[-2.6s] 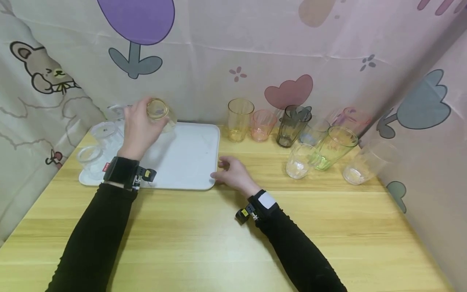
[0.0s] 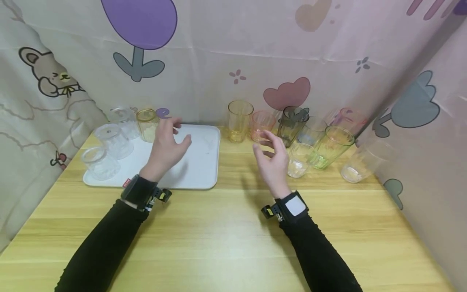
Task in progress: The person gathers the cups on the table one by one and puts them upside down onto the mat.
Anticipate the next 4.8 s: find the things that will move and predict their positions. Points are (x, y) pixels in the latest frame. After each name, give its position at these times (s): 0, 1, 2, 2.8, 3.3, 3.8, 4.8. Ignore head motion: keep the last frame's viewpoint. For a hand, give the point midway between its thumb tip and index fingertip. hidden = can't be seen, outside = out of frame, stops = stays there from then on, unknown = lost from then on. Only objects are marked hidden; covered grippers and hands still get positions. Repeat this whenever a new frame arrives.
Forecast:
short clear glass: (299, 161) (299, 161) (300, 159) (294, 153) (280, 145) (250, 155) (229, 146)
left hand: (185, 128) (219, 181) (218, 183) (218, 183) (223, 171) (234, 163) (226, 151)
right hand: (263, 137) (320, 148) (307, 159) (304, 151) (291, 144) (263, 150) (245, 147)

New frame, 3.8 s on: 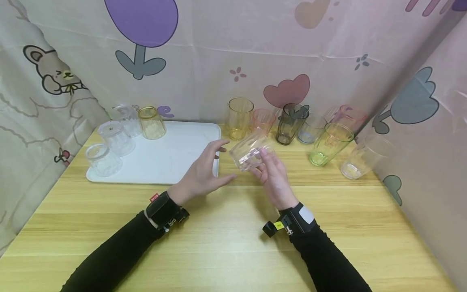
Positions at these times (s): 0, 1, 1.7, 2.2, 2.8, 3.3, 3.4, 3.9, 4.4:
short clear glass: (250, 151) (230, 142) (178, 110) (149, 108) (144, 120) (147, 133) (147, 135) (146, 138) (145, 139)
left hand: (234, 160) (226, 147) (181, 106) (148, 99) (142, 108) (145, 121) (146, 122) (145, 127) (144, 127)
right hand: (263, 146) (245, 144) (225, 153) (222, 160) (219, 165) stops

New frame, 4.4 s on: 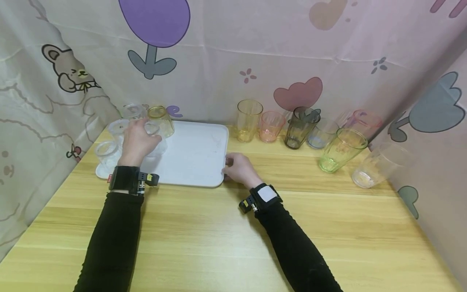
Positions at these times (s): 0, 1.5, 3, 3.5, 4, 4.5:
tall green glass: (341, 151) (341, 151) (344, 149) (343, 149) (337, 147) (320, 134)
left hand: (153, 126) (226, 147) (227, 173) stops
right hand: (225, 167) (307, 117) (354, 147) (353, 147) (349, 145) (338, 130)

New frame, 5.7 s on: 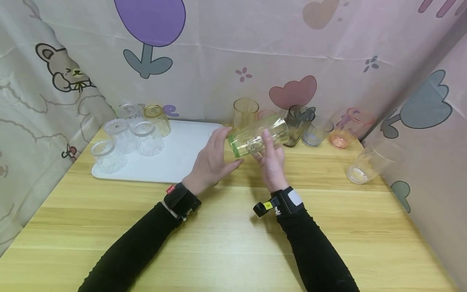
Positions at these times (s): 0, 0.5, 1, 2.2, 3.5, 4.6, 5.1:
tall green glass: (258, 136) (252, 140) (244, 131) (165, 117) (135, 150) (134, 151) (130, 153)
left hand: (240, 145) (241, 147) (234, 137) (161, 105) (132, 131) (129, 129) (164, 120)
right hand: (268, 128) (260, 130) (262, 129) (221, 170) (219, 172) (222, 165) (239, 139)

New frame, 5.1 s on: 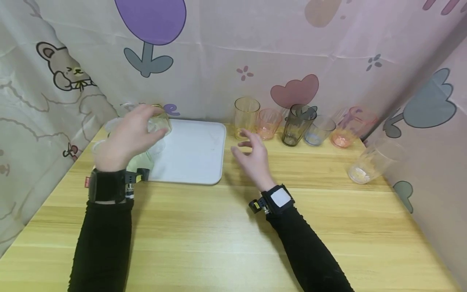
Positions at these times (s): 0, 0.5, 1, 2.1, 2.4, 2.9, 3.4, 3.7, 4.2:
tall clear glass: (374, 162) (374, 162) (374, 162) (374, 162) (374, 162) (380, 159) (366, 149) (348, 138) (327, 128)
left hand: (165, 120) (205, 143) (224, 170) (222, 180) (222, 180) (222, 180) (222, 180) (222, 180) (227, 176)
right hand: (240, 139) (278, 120) (341, 117) (409, 154) (399, 155) (393, 154) (384, 144) (371, 131) (352, 117)

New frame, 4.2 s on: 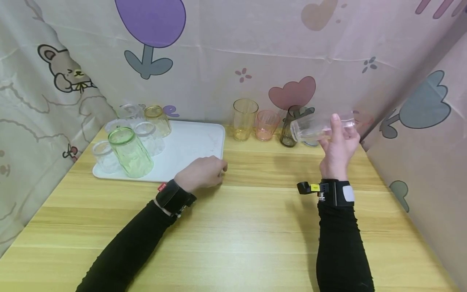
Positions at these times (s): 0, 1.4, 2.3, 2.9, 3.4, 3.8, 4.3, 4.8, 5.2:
tall clear glass: (323, 127) (253, 135) (240, 124) (208, 119) (191, 118) (185, 126) (185, 124) (184, 119) (183, 118)
left hand: (226, 176) (237, 143) (225, 131) (208, 116) (192, 107) (184, 106) (184, 106) (180, 102) (180, 101)
right hand: (348, 118) (267, 129) (256, 134) (230, 162) (221, 171) stops

